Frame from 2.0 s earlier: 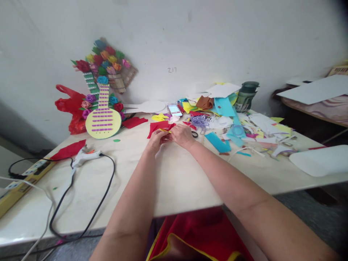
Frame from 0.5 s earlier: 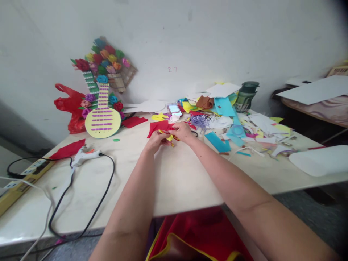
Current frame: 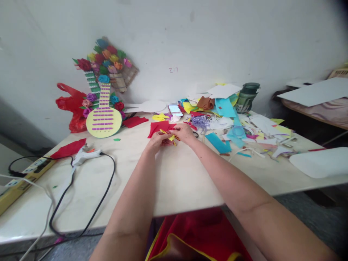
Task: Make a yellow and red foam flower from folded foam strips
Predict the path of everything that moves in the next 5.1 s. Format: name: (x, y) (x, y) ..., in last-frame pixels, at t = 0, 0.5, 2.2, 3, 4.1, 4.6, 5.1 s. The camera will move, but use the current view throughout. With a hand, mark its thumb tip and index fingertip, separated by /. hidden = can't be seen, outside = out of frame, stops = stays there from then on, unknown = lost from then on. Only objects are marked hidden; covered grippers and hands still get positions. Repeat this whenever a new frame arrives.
yellow and red foam flower: (171, 138) (170, 137) (171, 135) (169, 130) stops
left hand: (173, 135)/(172, 136) (173, 138)/(171, 135) (170, 132)/(170, 129) (170, 132)/(169, 131) (168, 133)/(167, 133) stops

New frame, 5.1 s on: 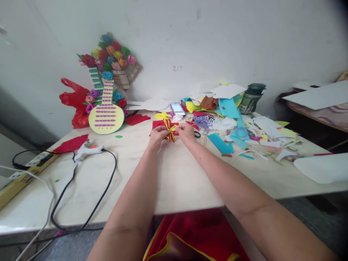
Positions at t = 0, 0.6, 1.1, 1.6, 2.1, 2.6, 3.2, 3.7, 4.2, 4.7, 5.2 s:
right hand: (175, 127)/(176, 132) (180, 122)/(179, 127) (176, 126)/(175, 126) (178, 129)/(176, 128) (178, 130)/(177, 129) (178, 129)/(177, 129) (177, 128)/(177, 131) (178, 129)/(178, 132) (176, 127)/(174, 127) stops

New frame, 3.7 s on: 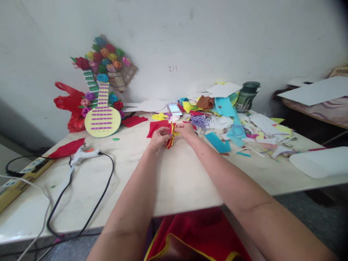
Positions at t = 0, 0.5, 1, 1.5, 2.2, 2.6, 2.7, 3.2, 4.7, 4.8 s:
left hand: (173, 136)/(170, 131) (169, 131)/(167, 128) (165, 128)/(167, 129) (170, 132)/(169, 128) (173, 132)/(171, 129) (171, 133)/(171, 130) (170, 133)/(171, 130) stops
right hand: (175, 130)/(175, 132) (173, 127)/(171, 127) (173, 124)/(171, 126) (173, 127)/(171, 129) (174, 128)/(173, 130) (174, 128)/(173, 131) (174, 128)/(173, 131) (173, 129)/(172, 131) (168, 133)/(168, 135) (169, 132)/(168, 133)

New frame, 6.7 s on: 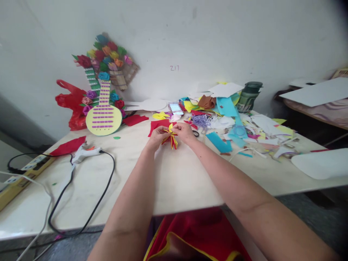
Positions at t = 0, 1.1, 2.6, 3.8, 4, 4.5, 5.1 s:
left hand: (172, 134)/(168, 131) (175, 138)/(171, 136) (176, 137)/(174, 137) (174, 137)/(173, 136) (174, 138)/(174, 137) (173, 136)/(173, 136) (170, 136)/(170, 134)

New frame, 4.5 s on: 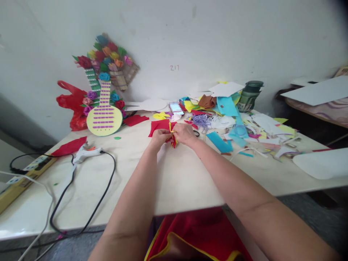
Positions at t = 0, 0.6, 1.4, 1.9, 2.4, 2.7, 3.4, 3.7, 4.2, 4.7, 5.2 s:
left hand: (174, 136)/(173, 135) (170, 136)/(170, 134) (167, 132)/(167, 132) (172, 135)/(170, 135) (173, 137)/(170, 134) (173, 138)/(170, 134) (173, 139)/(169, 133) (173, 139)/(170, 133) (173, 139)/(169, 134) (174, 136)/(167, 133) (174, 135)/(166, 134)

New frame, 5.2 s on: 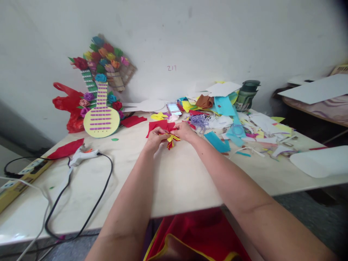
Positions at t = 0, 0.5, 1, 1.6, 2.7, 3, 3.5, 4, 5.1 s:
yellow and red foam flower: (170, 138) (170, 139) (171, 139) (171, 137) (168, 133) (166, 133) (165, 132) (165, 133) (169, 136)
left hand: (171, 136)/(163, 135) (170, 136)/(163, 134) (170, 135)/(163, 134) (171, 135)/(164, 134) (168, 134)/(167, 132) (166, 133)/(165, 132) (165, 132)/(163, 132) (164, 132)/(163, 132) (168, 136)/(168, 135)
right hand: (171, 133)/(175, 134) (170, 135)/(174, 134) (168, 133)/(170, 132) (168, 132)/(170, 130) (171, 126)/(173, 129) (171, 126)/(174, 130) (168, 126)/(170, 130) (171, 131)/(170, 131) (172, 128)/(173, 131)

